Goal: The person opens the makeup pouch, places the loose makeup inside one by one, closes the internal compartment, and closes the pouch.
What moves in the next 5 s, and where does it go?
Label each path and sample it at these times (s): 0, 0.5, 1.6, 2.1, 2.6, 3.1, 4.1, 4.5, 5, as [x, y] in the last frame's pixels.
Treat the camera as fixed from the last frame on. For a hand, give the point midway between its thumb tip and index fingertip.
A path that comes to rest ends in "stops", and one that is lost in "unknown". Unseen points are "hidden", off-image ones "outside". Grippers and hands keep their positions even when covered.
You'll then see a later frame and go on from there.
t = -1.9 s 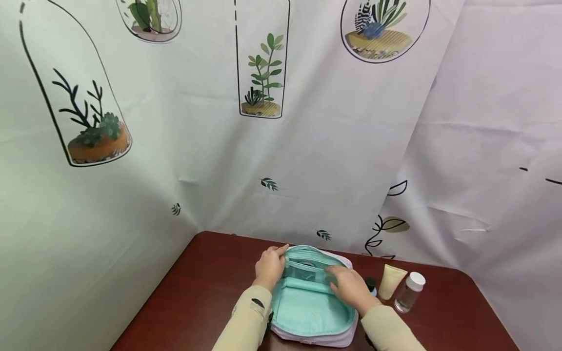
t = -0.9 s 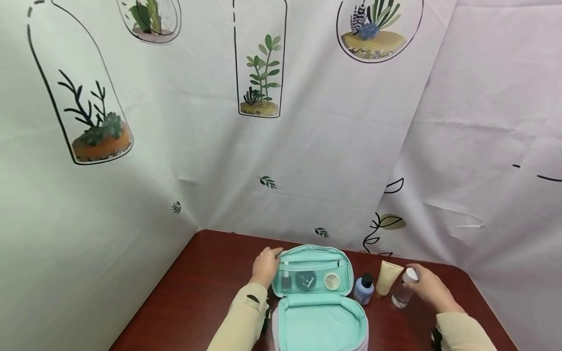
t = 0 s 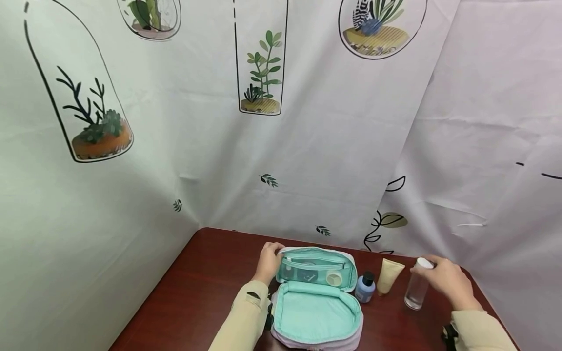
clear bottle with white cap: [418, 284] [395, 269] [305, 291] [303, 290] [302, 296] [306, 298] stops
cream cosmetic tube: [388, 276] [388, 276] [388, 276] [388, 276] [388, 276] [388, 276] [387, 274] [387, 255] [353, 261]
right hand: [417, 266] [396, 250] [316, 290] [315, 295] [317, 302] [333, 283] [391, 274] [390, 246] [355, 250]

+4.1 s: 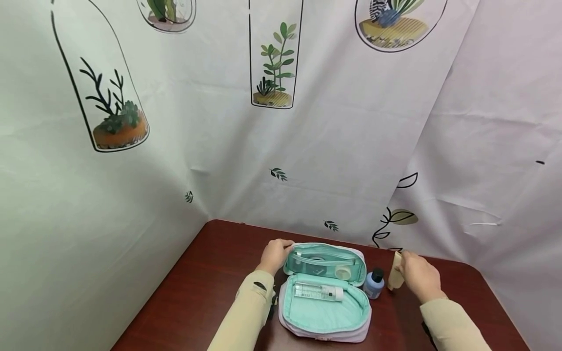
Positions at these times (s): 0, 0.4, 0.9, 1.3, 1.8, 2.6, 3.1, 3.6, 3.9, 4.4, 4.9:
cream cosmetic tube: [397, 271] [398, 252] [364, 256] [326, 285] [316, 303] stops
blue bottle with black cap: [374, 284] [374, 284] [374, 284] [374, 284] [374, 284] [374, 284] [373, 283] [376, 282] [362, 284] [318, 305] [313, 314]
right hand: [401, 271] [401, 243] [365, 246] [335, 280] [332, 307] [357, 270] [371, 278] [374, 279] [362, 278] [320, 298] [318, 317]

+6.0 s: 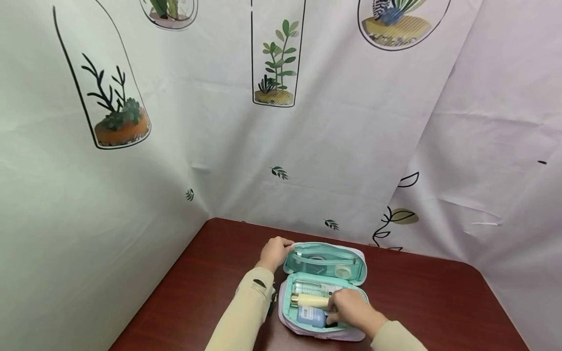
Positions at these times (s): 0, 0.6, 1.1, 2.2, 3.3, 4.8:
left hand: [291, 248] [291, 247] [348, 282] [350, 275] [331, 275] [288, 266]

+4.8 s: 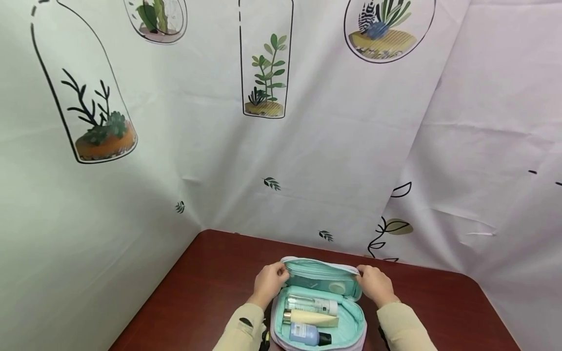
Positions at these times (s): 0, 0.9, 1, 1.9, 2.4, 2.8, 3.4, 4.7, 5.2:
left hand: [280, 279] [274, 273] [274, 275] [276, 265] [275, 296] [301, 293] [310, 303] [310, 301] [308, 298]
right hand: [354, 279] [354, 281] [353, 283] [362, 278] [362, 305] [361, 310] [349, 292] [356, 290] [365, 291]

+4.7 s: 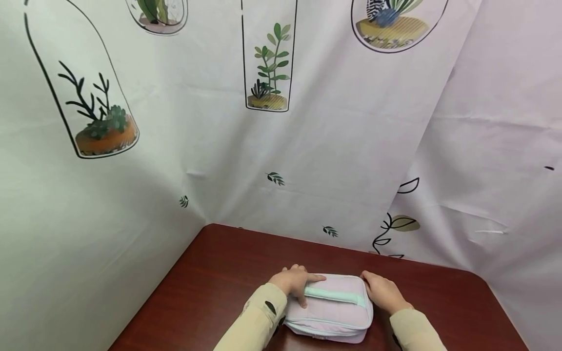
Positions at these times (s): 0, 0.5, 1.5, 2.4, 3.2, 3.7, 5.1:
lilac makeup pouch with mint lining: [329, 307] [327, 301] [327, 292] [328, 291] [325, 289] stops
left hand: [313, 297] [311, 294] [313, 286] [315, 284] [315, 282] [321, 286] [329, 295]
right hand: [360, 287] [369, 288] [370, 292] [360, 298] [354, 310] [355, 310] [363, 312]

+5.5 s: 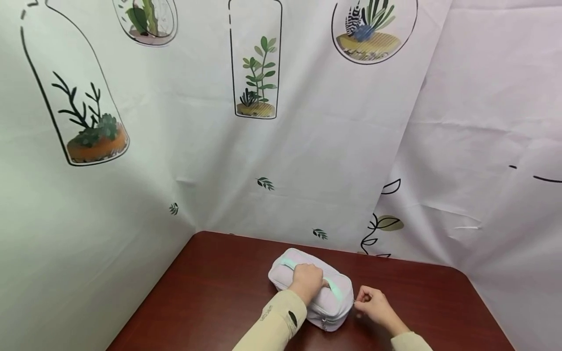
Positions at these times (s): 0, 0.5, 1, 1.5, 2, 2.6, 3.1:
left hand: [319, 288] [323, 279] [323, 278] [271, 269] [279, 310] [286, 309] [290, 273]
right hand: [355, 310] [352, 315] [340, 319] [346, 311] [357, 287] [345, 284] [344, 322]

